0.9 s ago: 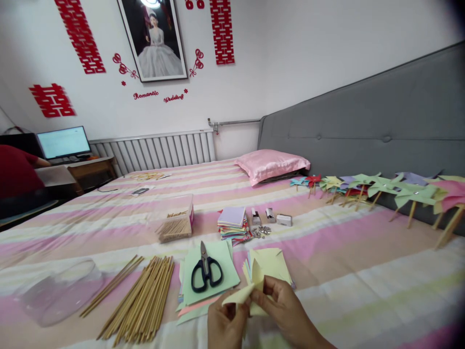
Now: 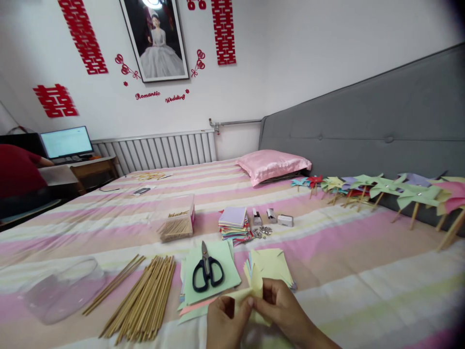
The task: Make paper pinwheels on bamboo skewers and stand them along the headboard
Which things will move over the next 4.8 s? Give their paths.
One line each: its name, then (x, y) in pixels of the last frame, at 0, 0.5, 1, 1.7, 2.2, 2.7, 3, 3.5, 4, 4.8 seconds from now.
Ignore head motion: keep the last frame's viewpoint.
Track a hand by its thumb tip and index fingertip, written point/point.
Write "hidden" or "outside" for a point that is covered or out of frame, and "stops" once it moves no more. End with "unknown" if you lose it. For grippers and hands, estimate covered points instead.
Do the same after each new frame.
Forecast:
yellow paper pinwheel: (251, 296) (247, 301) (249, 295) (260, 281) (262, 283) (262, 283) (260, 283) (271, 277) (274, 267) (263, 288)
bamboo skewer: hidden hidden hidden hidden hidden hidden hidden (229, 271) (231, 288) (208, 278)
left hand: (253, 296)/(247, 304) (248, 291)/(250, 303) (252, 295)/(247, 308) (191, 272)/(190, 272) (164, 302)/(164, 314) (164, 306)/(166, 313) (163, 300)/(164, 310) (221, 285)/(220, 291) (230, 291)/(228, 295) (210, 275)/(219, 273)
right hand: (248, 304)/(247, 301) (248, 309)/(245, 307) (249, 297)/(247, 299) (261, 277)/(256, 274) (263, 279)/(257, 277) (263, 280)/(256, 277) (261, 281)/(255, 277) (272, 278)/(264, 268) (276, 268)/(271, 263) (265, 289)/(257, 282)

